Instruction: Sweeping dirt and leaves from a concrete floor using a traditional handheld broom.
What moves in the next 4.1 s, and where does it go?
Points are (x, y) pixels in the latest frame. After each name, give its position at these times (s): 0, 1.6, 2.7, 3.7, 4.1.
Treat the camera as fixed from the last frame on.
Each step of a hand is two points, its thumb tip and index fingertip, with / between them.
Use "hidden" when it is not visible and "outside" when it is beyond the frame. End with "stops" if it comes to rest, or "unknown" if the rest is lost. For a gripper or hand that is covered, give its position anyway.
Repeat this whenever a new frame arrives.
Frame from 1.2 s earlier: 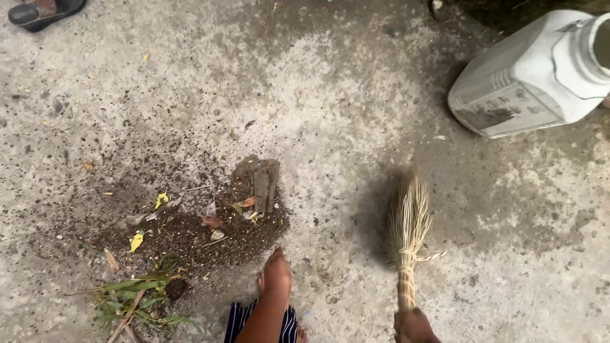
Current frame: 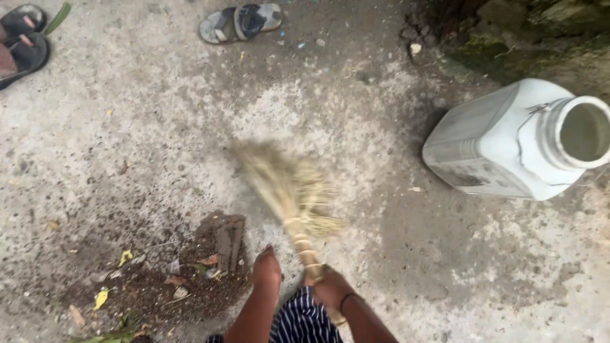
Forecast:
straw hand broom: (294, 217) (411, 105) (393, 68) (322, 7) outside
left hand: (267, 250)/(269, 257) (280, 117)/(280, 129) (316, 81)/(314, 96) outside outside
right hand: (318, 293)/(319, 282) (386, 183)/(393, 185) (418, 135)/(421, 130) (372, 63)/(369, 60) (384, 33)/(390, 30)

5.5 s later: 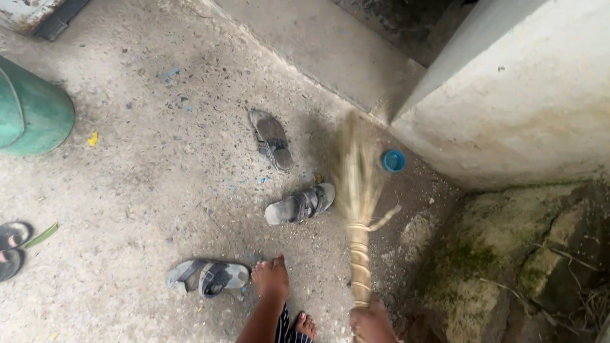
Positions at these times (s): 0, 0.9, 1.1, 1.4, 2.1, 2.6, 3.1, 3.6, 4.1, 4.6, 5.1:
straw hand broom: hidden (241, 162) (239, 165) (237, 163) (208, 104) (155, 58) outside outside outside outside outside
left hand: (280, 256)/(276, 259) (236, 189)/(240, 197) (234, 192)/(239, 200) (241, 197)/(243, 204) (234, 133)/(243, 142) (211, 77)/(224, 89) outside outside outside outside outside

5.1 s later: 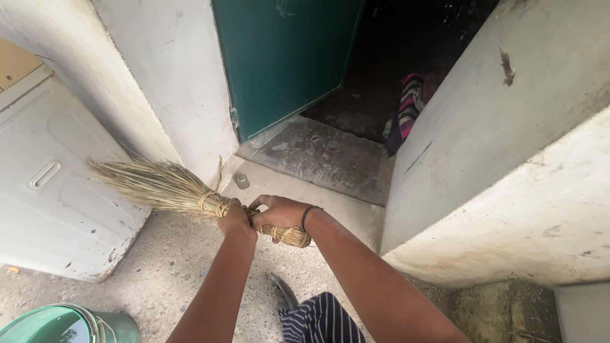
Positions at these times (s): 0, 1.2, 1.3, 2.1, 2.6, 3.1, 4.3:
straw hand broom: (202, 202) (251, 207) (254, 213) outside outside outside outside
left hand: (234, 201)/(237, 205) (277, 211)/(279, 215) (280, 215)/(280, 217) (292, 316)/(292, 317) outside outside outside
right hand: (253, 224)/(251, 212) (294, 238)/(291, 225) (301, 243)/(296, 229) outside/(326, 335) outside outside outside

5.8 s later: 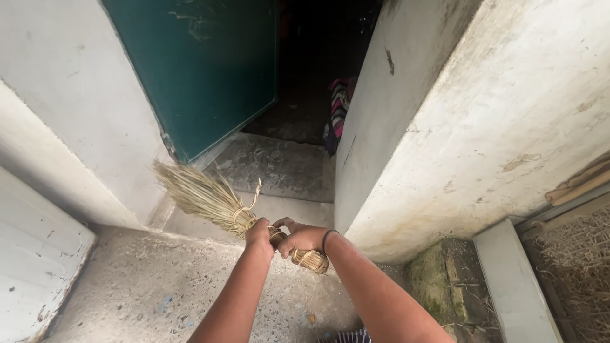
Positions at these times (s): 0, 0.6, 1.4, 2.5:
straw hand broom: (236, 216) (193, 301) outside hidden
left hand: (265, 220)/(265, 221) (230, 280)/(229, 280) outside unknown
right hand: (283, 256)/(275, 228) (273, 338)/(248, 298) outside unknown

